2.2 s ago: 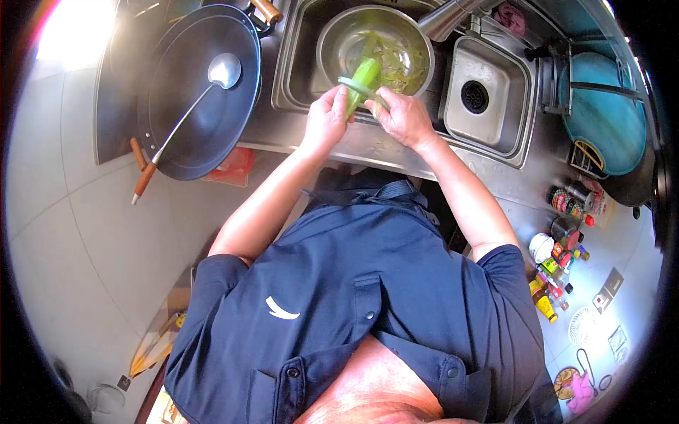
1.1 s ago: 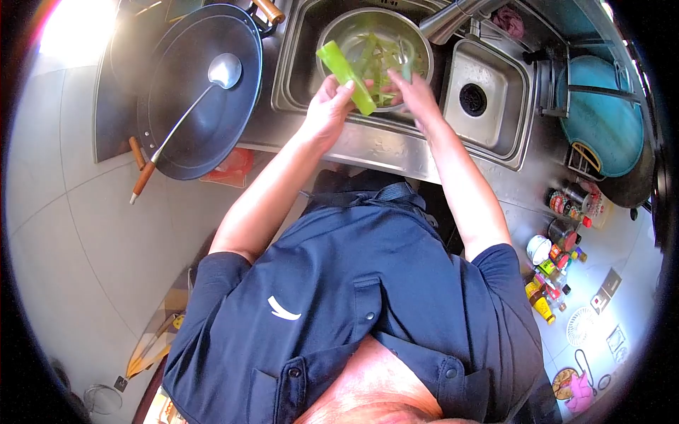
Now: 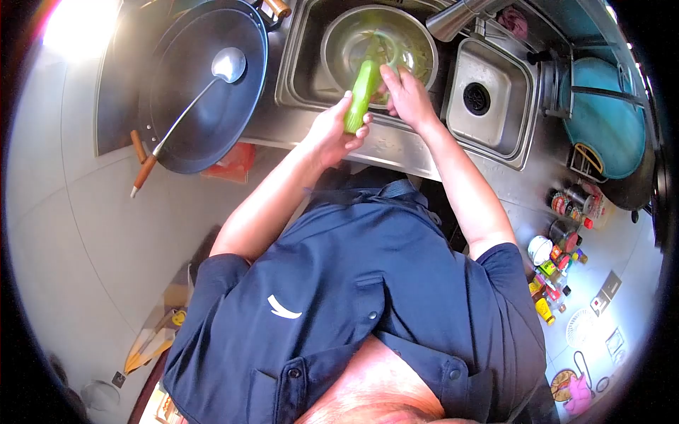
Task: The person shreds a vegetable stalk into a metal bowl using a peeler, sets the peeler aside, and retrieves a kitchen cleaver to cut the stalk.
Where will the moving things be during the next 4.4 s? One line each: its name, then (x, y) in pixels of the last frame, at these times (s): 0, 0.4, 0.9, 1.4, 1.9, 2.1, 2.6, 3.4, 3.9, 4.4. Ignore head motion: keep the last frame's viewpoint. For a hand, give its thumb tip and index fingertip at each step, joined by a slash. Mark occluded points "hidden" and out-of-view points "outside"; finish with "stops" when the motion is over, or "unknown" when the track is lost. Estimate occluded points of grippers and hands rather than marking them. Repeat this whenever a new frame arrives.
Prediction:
short peeled green stalk: (362, 95) (358, 96) (360, 101) (362, 98) (368, 94) (373, 92) (403, 79) (514, 86) (572, 179) (564, 189)
long green vegetable stalk: (372, 49) (372, 49) (372, 49) (372, 49) (372, 49) (372, 49) (372, 49) (402, 67) (438, 101) (451, 113)
pale teal vegetable peeler: (388, 55) (356, 96) (411, 60) (363, 88) (409, 60) (408, 59) (452, 75) (497, 110) (550, 209) (546, 217)
left hand: (348, 91)/(368, 103) (343, 93)/(362, 105) (342, 94)/(360, 107) (344, 93)/(359, 105) (362, 108)/(357, 93) (368, 108)/(360, 101) (365, 98)/(353, 86) (361, 84)/(355, 76) (359, 102)/(356, 88) (361, 115)/(359, 104)
right hand: (376, 72)/(380, 82) (370, 111)/(381, 110) (407, 68)/(415, 74) (376, 99)/(383, 95) (413, 69)/(405, 84) (409, 71)/(404, 83) (424, 72)/(436, 79) (476, 100)/(478, 107) (548, 187)/(545, 194) (542, 195)/(539, 204)

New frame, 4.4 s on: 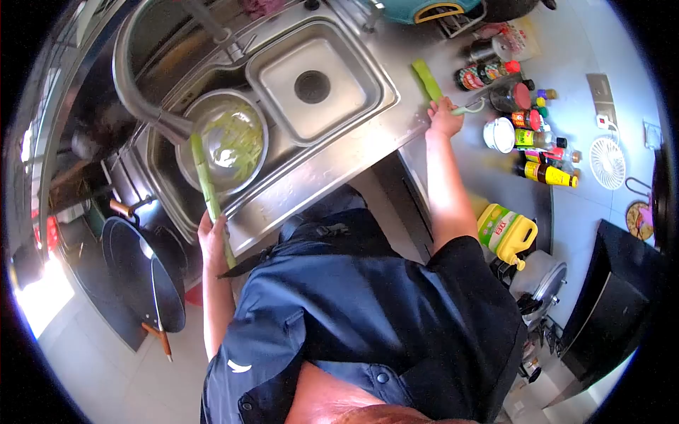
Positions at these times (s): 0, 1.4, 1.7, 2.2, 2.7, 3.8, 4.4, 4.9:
short peeled green stalk: (429, 82) (359, 131) stops
long green vegetable stalk: (212, 201) (131, 314) (131, 315) (140, 309) (143, 304) (138, 321) (148, 305) (144, 314)
pale teal vegetable peeler: (466, 108) (193, 180) (197, 220) (210, 146) (188, 192) (202, 211) (205, 226) (209, 145)
left hand: (224, 217)/(221, 207) (200, 234)/(213, 225) (196, 226)/(208, 228) (212, 241)/(218, 233) (202, 226)/(209, 216) (201, 238)/(205, 222) (214, 231)/(220, 224) (210, 237)/(216, 231)
right hand: (440, 96)/(448, 105) (189, 198)/(201, 186) (207, 224)/(211, 212) (213, 155)/(224, 146) (200, 200)/(205, 186) (211, 215)/(214, 206) (214, 231)/(220, 218) (209, 151)/(224, 142)

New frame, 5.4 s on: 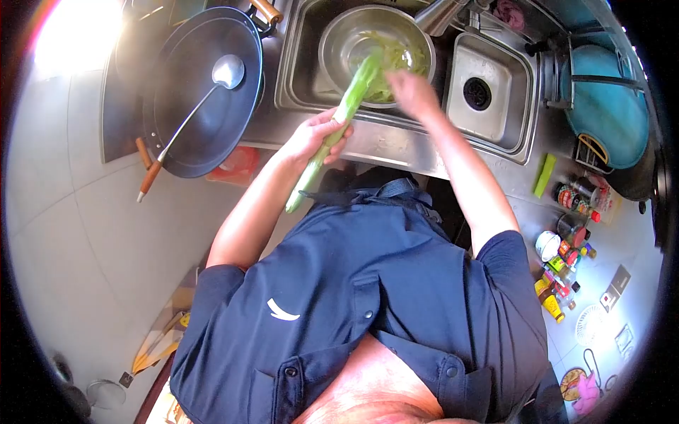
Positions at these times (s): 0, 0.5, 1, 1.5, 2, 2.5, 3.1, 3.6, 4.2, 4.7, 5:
long green vegetable stalk: (334, 130) (334, 119) (340, 121) (337, 118) (337, 128) (334, 118) (342, 115) (338, 122) (339, 124) (339, 120) (337, 128)
pale teal vegetable peeler: (383, 64) (360, 78) (361, 83) (357, 82) (409, 49) (409, 50) (351, 102) (414, 49) (410, 54) (357, 103) (414, 52)
left hand: (344, 118)/(352, 117) (341, 102)/(349, 103) (348, 108)/(358, 107) (339, 103)/(350, 99) (344, 135)/(347, 107) (336, 112)/(347, 93) (340, 106)/(350, 104) (345, 120)/(344, 98) (347, 125)/(349, 103) (343, 114)/(350, 99) (340, 125)/(347, 106)
right hand: (388, 74)/(393, 80) (371, 96)/(376, 93) (371, 97)/(375, 98) (364, 101)/(370, 101) (411, 56)/(417, 63) (411, 69)/(420, 62) (358, 117)/(363, 110) (415, 59)/(426, 62) (413, 61)/(421, 69) (364, 117)/(371, 109) (415, 62)/(424, 65)

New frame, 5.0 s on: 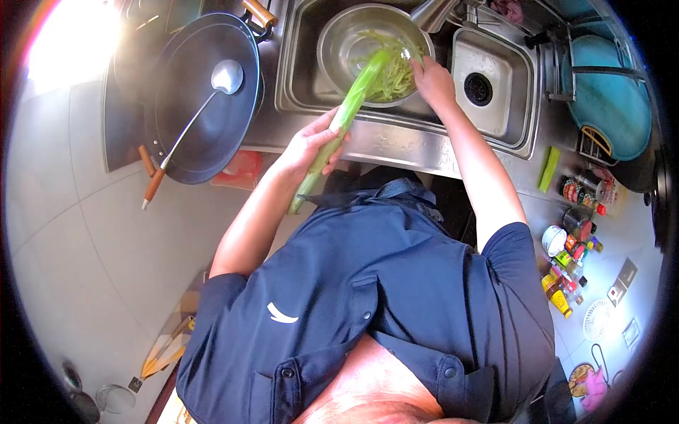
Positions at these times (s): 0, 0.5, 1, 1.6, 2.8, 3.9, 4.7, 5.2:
pale teal vegetable peeler: (412, 50) (360, 95) (387, 58) (349, 103) (410, 55) (358, 96) (354, 103) (377, 73)
left hand: (339, 127)/(346, 107) (342, 121)/(350, 104) (333, 124)/(340, 107) (344, 118)/(343, 98) (338, 131)/(338, 107) (346, 129)/(343, 102) (352, 121)/(350, 105) (347, 122)/(348, 106)
right hand: (413, 60)/(423, 62) (368, 110)/(377, 104) (386, 66)/(393, 65) (359, 113)/(365, 104) (399, 65)/(406, 66) (366, 109)/(372, 102) (361, 116)/(369, 110) (384, 89)/(395, 94)

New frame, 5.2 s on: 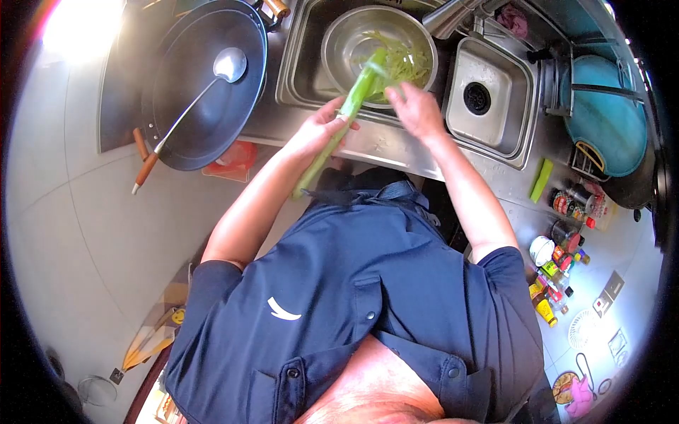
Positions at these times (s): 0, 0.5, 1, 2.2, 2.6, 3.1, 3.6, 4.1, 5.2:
pale teal vegetable peeler: (382, 73) (392, 72) (386, 72) (353, 101) (402, 53) (395, 65) (356, 97) (413, 49) (414, 51)
left hand: (349, 118)/(350, 104) (355, 132)/(357, 129) (346, 119)/(351, 110) (354, 118)/(355, 107) (347, 124)/(350, 117) (349, 126)/(352, 130) (347, 115)/(354, 114) (339, 131)/(345, 122) (343, 131)/(351, 126)
right hand: (388, 90)/(397, 95) (398, 81)/(402, 87) (376, 83)/(387, 88) (362, 114)/(369, 110) (406, 62)/(412, 67) (398, 72)/(403, 82) (365, 109)/(367, 103) (414, 57)/(423, 62) (416, 59)/(420, 66)

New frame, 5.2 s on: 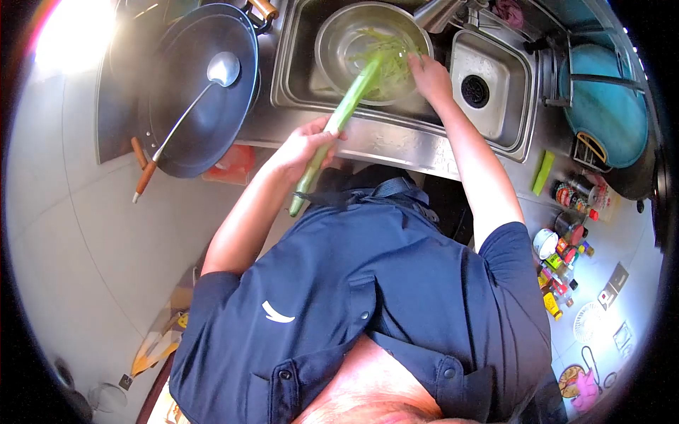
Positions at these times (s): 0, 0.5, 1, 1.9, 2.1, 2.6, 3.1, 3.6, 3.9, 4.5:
pale teal vegetable peeler: (408, 47) (352, 92) (360, 77) (400, 53) (356, 79) (409, 47) (352, 90) (358, 79) (377, 70) (348, 102)
left hand: (339, 132)/(346, 126) (335, 118)/(345, 110) (330, 119)/(341, 113) (332, 115)/(338, 104) (337, 112)/(346, 108) (329, 120)/(340, 128) (330, 110)/(342, 118) (334, 114)/(343, 117) (335, 120)/(345, 119) (340, 117)/(348, 109)
right hand: (411, 55)/(416, 62) (360, 109)/(368, 107) (368, 95)/(375, 92) (397, 63)/(404, 67) (365, 97)/(371, 91) (409, 58)/(417, 66) (362, 103)/(367, 97) (369, 95)/(378, 95) (378, 87)/(381, 83) (355, 113)/(364, 112)

